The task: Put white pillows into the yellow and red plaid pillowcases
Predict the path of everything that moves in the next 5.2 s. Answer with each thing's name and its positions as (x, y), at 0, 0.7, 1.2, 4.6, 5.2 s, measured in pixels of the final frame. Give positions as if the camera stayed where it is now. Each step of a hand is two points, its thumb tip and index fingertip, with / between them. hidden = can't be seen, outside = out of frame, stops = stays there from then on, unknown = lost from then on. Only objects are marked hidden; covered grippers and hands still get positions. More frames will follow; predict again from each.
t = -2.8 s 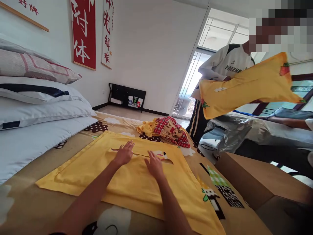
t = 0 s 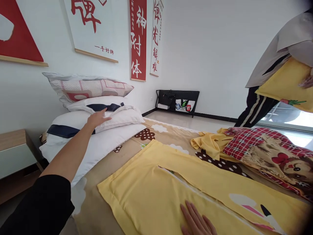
white pillow with navy trim: (95, 104) (113, 103) (101, 112) hidden hidden
left hand: (111, 118)/(105, 109) (127, 111)/(128, 105) (121, 133)/(125, 126) unknown

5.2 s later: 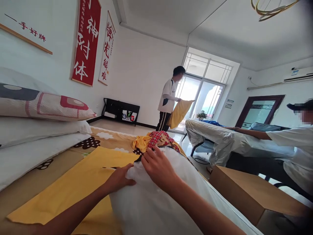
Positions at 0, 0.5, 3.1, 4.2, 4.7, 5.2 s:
yellow pillowcase: (83, 186) (83, 186) (87, 171) (95, 168) (87, 171) (92, 169)
white pillow with navy trim: (169, 199) (153, 186) (159, 168) (160, 163) (156, 165) (153, 167)
left hand: (134, 182)/(135, 166) (126, 187)/(130, 172) (114, 182)/(106, 180) (118, 156)/(119, 157) (120, 155)/(121, 157) (124, 158)/(123, 161)
right hand: (148, 159)/(144, 160) (161, 151)/(159, 143) (141, 158)/(135, 158) (123, 158)/(123, 160) unknown

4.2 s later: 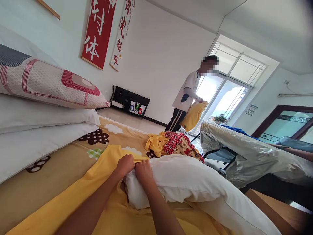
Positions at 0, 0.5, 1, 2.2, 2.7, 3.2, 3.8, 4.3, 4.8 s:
yellow pillowcase: (105, 193) (97, 194) (104, 191) (107, 199) (109, 196) (111, 193) (112, 228) outside outside
white pillow with navy trim: (193, 186) (189, 189) (184, 191) (202, 211) (199, 200) (197, 198) (211, 222) outside outside
left hand: (132, 162)/(132, 163) (134, 161)/(134, 162) (140, 167)/(138, 169) (139, 182)/(139, 185) unknown

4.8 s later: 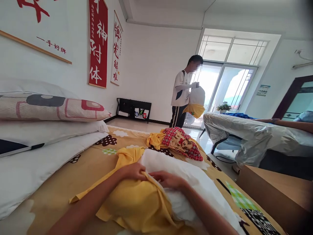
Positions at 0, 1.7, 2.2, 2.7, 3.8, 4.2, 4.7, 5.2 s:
yellow pillowcase: (130, 199) (132, 169) (135, 169) (146, 173) (142, 166) (146, 175) (141, 175) (145, 164)
white pillow with navy trim: (183, 186) hidden (193, 188) (194, 191) (186, 200) (191, 206) (182, 199) (187, 195)
left hand: (148, 180)/(143, 178) (176, 175)/(176, 173) (175, 193)/(173, 187) (130, 159)/(128, 158) (131, 144)/(132, 143) (135, 160)/(134, 159) (135, 154)/(132, 133) (142, 135)/(145, 140)

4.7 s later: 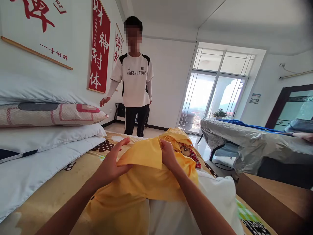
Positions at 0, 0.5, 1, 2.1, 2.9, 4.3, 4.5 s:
yellow pillowcase: (139, 183) (144, 172) (146, 180) (134, 185) (130, 190) (137, 192) (133, 196)
white pillow with navy trim: (181, 209) (186, 204) (190, 212) (187, 203) (183, 202) (178, 210) (180, 209)
left hand: (133, 160)/(131, 139) (141, 142)/(144, 146) (147, 163)/(136, 164) (136, 156)/(136, 149) (139, 165)/(137, 158) unknown
right hand: (153, 142)/(160, 149) (166, 144)/(175, 154) (179, 143)/(180, 151) (139, 161)/(138, 165) (158, 161)/(155, 163) (152, 157)/(151, 161) (152, 178)/(145, 178)

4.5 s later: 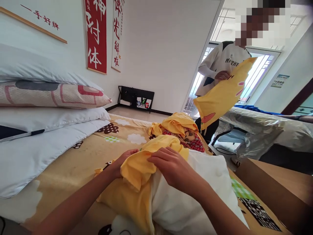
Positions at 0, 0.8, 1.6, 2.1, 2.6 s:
yellow pillowcase: (137, 176) (142, 158) (125, 179) (137, 98) (130, 128)
white pillow with navy trim: (186, 193) (187, 202) (184, 203) (204, 152) (185, 184)
left hand: (141, 154)/(142, 156) (141, 111)/(134, 119) (134, 107)/(131, 104) (83, 64)/(77, 62) (100, 79)/(96, 76)
right hand: (156, 161)/(149, 162) (159, 114)/(166, 122) (179, 147)/(182, 149) (218, 114)/(222, 124) (179, 131)/(175, 121)

